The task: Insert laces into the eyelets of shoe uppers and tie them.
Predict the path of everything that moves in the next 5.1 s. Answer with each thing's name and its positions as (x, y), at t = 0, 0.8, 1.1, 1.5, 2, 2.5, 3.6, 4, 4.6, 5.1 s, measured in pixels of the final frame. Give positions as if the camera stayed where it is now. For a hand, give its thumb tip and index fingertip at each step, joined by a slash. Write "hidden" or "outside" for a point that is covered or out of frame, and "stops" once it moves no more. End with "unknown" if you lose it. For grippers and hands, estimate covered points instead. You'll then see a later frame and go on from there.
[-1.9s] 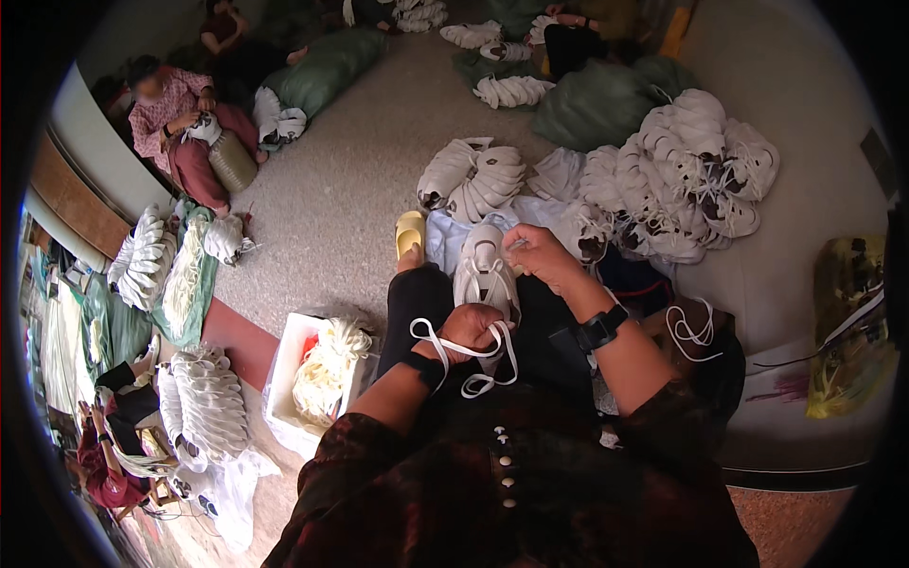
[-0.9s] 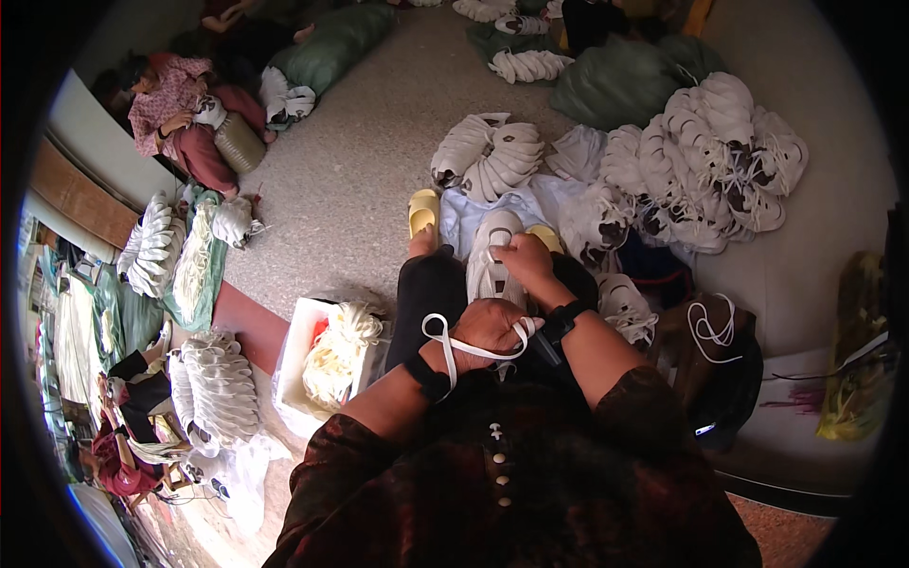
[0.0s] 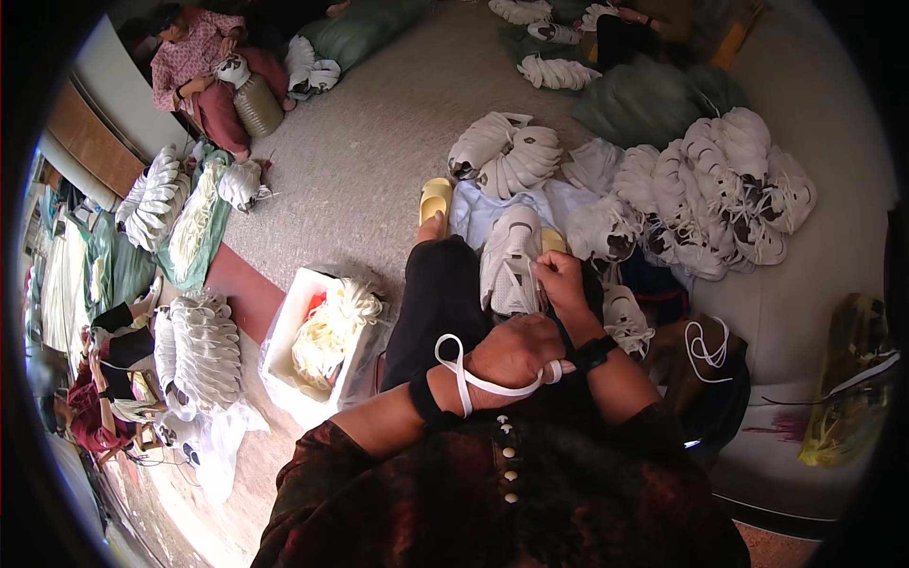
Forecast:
white shoelace: (497, 388) (501, 390) (504, 385) (504, 375) (504, 355) (518, 369) (508, 263) stops
left hand: (559, 370)/(554, 358) (566, 358)/(558, 342) (568, 357)/(559, 342) (564, 352)/(558, 338) (557, 347)/(548, 334) (571, 375)/(552, 364) (261, 297)/(274, 318) (438, 265)/(434, 257) (497, 258)/(489, 254) (464, 269)/(463, 269)
right hand: (533, 265)/(536, 270) (534, 275)/(534, 271) (514, 279)/(513, 268) (512, 252)/(509, 249) (509, 216)/(518, 217) (522, 247)/(524, 254) (621, 317)/(627, 327) (559, 289)/(564, 267) (527, 268)/(529, 259) (550, 275)/(553, 273)

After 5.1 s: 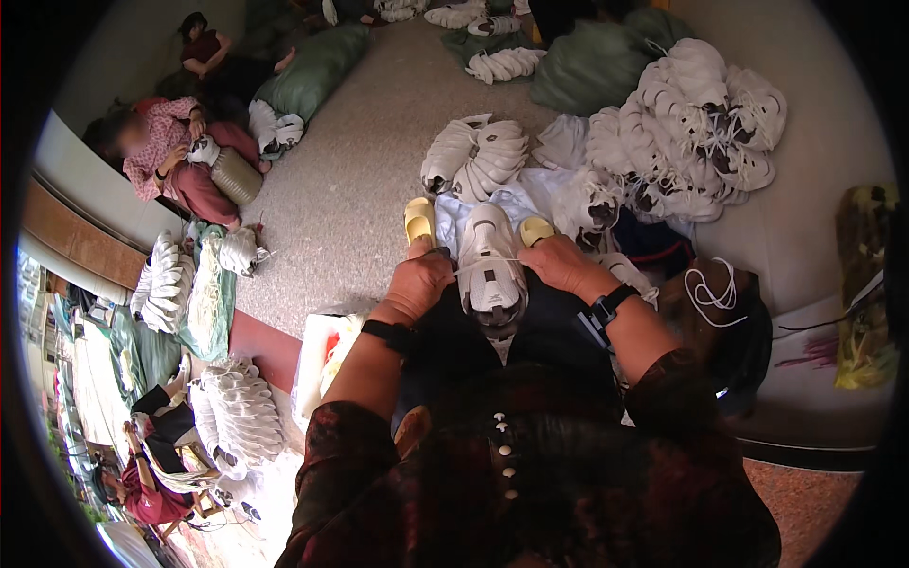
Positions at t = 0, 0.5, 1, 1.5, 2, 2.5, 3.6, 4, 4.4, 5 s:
white shoelace: (490, 260) (487, 257) (488, 265) (484, 256) (461, 255) (450, 257) (470, 251) (448, 252) stops
stack of white shoe uppers: (490, 266) (490, 266) (490, 266) (490, 266) (490, 262) (488, 256) (492, 252) (490, 245) stops
left hand: (445, 279)/(443, 279) (256, 371)/(256, 374) (328, 355)/(326, 360) (468, 270)/(465, 275) (484, 272)/(482, 280) (502, 259)/(496, 263) (469, 260)/(466, 258) (477, 263)/(474, 263) (484, 272)/(482, 269) (475, 268)/(473, 263)
right hand: (528, 262)/(532, 260) (754, 188)/(758, 191) (692, 207)/(698, 205) (511, 249)/(519, 251) (507, 254)/(510, 253) (510, 261)/(509, 259) (486, 266)/(485, 263) stops

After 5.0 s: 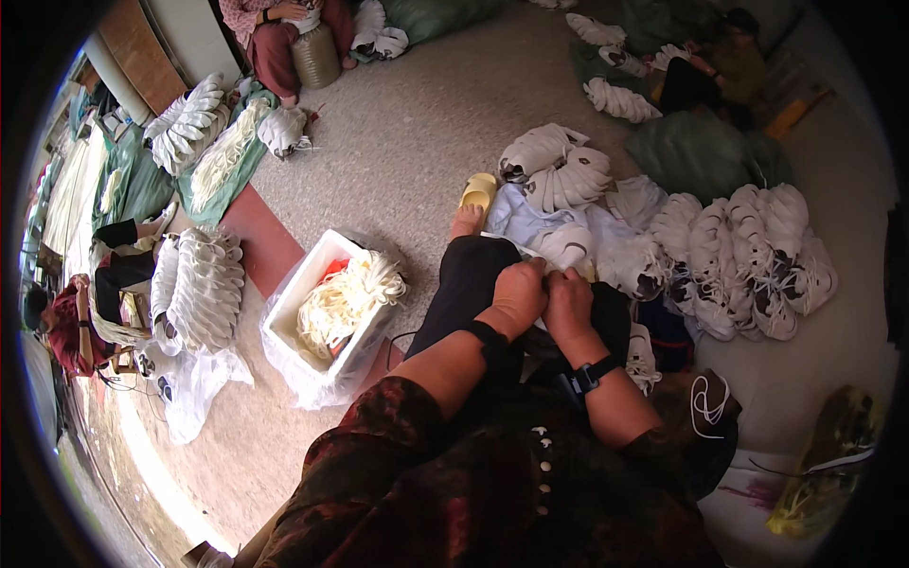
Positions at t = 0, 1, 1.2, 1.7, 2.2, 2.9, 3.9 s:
white shoelace: (525, 251) (582, 289) (586, 291) (570, 288) (552, 283) (556, 278) (565, 285)
stack of white shoe uppers: (560, 261) (560, 280) (558, 280) stops
left hand: (542, 280)/(542, 274) (564, 309)/(559, 302) (556, 303)/(553, 300) (514, 284)/(507, 285) (362, 276)/(369, 264) (540, 272)/(537, 270) (533, 276)/(518, 276)
right hand: (550, 286)/(550, 285) (677, 299)/(671, 305) (674, 297)/(666, 305) (665, 312)/(661, 323) (628, 327)/(638, 319) (573, 277)/(569, 283) (649, 313)/(655, 310)

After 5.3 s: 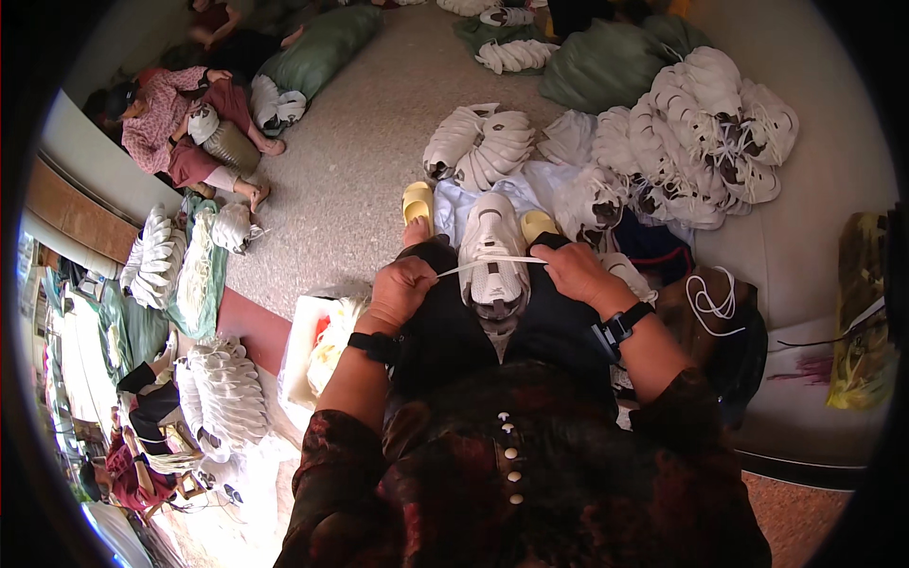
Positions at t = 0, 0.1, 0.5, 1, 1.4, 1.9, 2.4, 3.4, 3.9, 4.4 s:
white shoelace: (493, 258) (489, 260) (497, 255) (495, 256) (488, 248) (479, 251) (446, 258) (462, 250) (443, 254) (450, 254)
left hand: (429, 280)/(429, 279) (401, 291)/(402, 289) (263, 342)/(264, 344) (341, 321)/(337, 331) (472, 274)/(467, 279) (474, 270)/(469, 276) (509, 263)/(507, 259) (471, 258)/(468, 256) (478, 267)/(470, 271) (468, 273)/(467, 272)
right hand: (544, 264)/(541, 257) (551, 264)/(552, 259) (710, 217)/(712, 218) (643, 242)/(647, 241) (517, 253)/(532, 255) (513, 257)/(520, 255) (518, 266)/(518, 259) (487, 273)/(484, 261) (490, 266)/(484, 261) (481, 270)/(482, 269)

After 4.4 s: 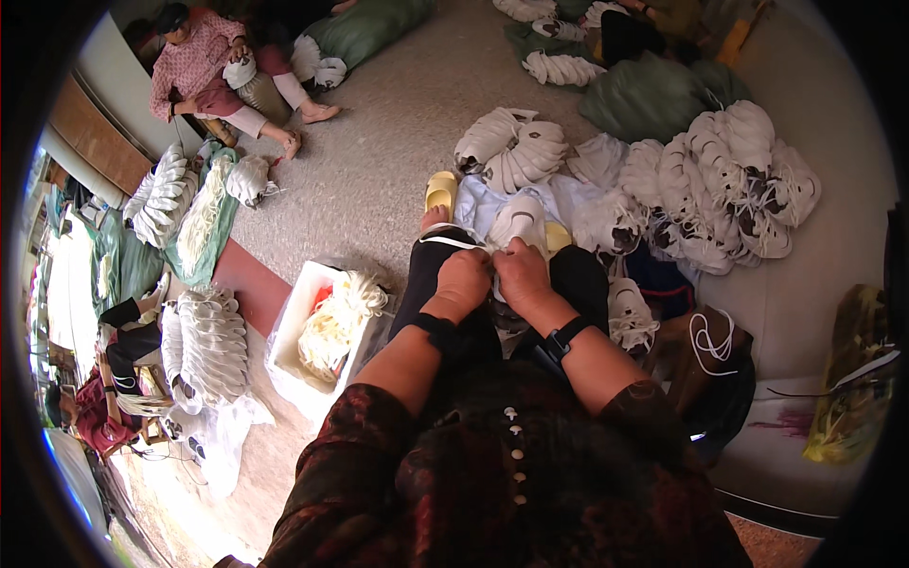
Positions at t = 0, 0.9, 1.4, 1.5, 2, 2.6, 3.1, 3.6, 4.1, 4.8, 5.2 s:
white shoelace: (473, 246) (471, 235) (529, 257) (530, 257) (529, 256) (531, 257) (530, 258) (541, 260) (536, 270) (520, 258) (510, 251)
left hand: (487, 268)/(486, 267) (500, 270)/(497, 268) (491, 274)/(490, 273) (492, 273)/(490, 272) (495, 267)/(488, 269) (503, 272)/(502, 271) (502, 273)/(503, 274) (514, 274)/(514, 273) (534, 247)/(534, 247) (509, 238)/(510, 239) (498, 247)/(497, 237)
right hand: (501, 267)/(503, 266) (524, 269)/(524, 269) (557, 265)/(556, 276) (556, 265)/(556, 277) (555, 269)/(554, 278) (554, 271)/(547, 277) (555, 271)/(548, 277) (553, 268)/(547, 273) (547, 266)/(543, 272) (532, 270)/(533, 272) (525, 270)/(528, 268)

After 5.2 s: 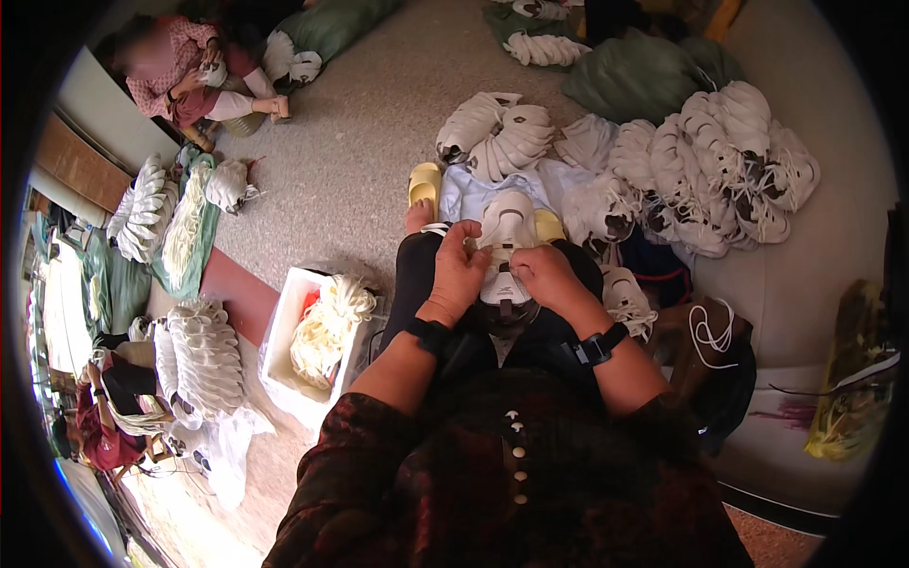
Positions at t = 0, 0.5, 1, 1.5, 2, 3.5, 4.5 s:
white shoelace: (500, 251) (505, 263) (502, 262) (507, 258) (505, 265) (525, 291) (525, 291)
left hand: (487, 248)/(486, 237) (492, 276)/(493, 269) (484, 275)/(484, 274) (486, 247)/(491, 252) (302, 299)/(302, 302) (422, 218)/(418, 212) (425, 207)/(415, 204)
right hand: (518, 270)/(520, 268) (521, 271)/(519, 265) (512, 265)/(518, 265) (527, 244)/(525, 256) (621, 263)/(631, 254) (606, 285)/(614, 265) (605, 283)/(614, 263)

